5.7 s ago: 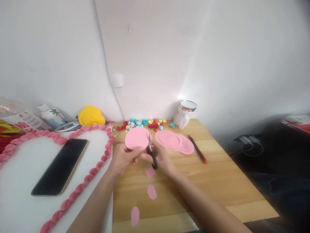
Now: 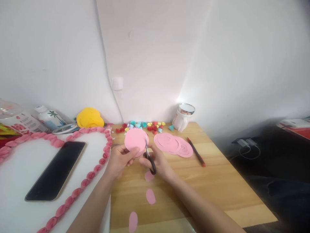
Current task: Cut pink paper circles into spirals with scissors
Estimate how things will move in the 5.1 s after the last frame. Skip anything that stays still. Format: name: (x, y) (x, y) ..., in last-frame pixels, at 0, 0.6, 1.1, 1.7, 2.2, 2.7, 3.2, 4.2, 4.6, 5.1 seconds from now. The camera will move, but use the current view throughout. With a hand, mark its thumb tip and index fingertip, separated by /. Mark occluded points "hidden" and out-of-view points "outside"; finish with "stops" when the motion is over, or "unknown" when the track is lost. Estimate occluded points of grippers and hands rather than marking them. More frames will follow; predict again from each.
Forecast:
right hand: (139, 160)/(143, 150) (137, 163)/(142, 151) (138, 160)/(143, 154) (138, 160)/(143, 155) (137, 164)/(144, 153) (138, 161)/(144, 155) stops

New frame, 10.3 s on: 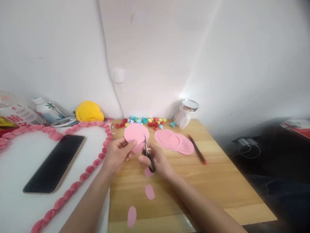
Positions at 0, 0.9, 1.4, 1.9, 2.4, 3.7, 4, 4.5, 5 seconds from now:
left hand: (137, 142)/(133, 148) (138, 145)/(131, 155) (138, 144)/(130, 154) (139, 145)/(133, 153) (138, 144)/(133, 152) stops
right hand: (138, 157)/(144, 153) (135, 163)/(142, 153) (136, 160)/(142, 155) (136, 164)/(142, 152) (137, 160)/(141, 154) (136, 162)/(144, 153) (137, 160)/(145, 153) (138, 157)/(142, 153) (139, 157)/(142, 153)

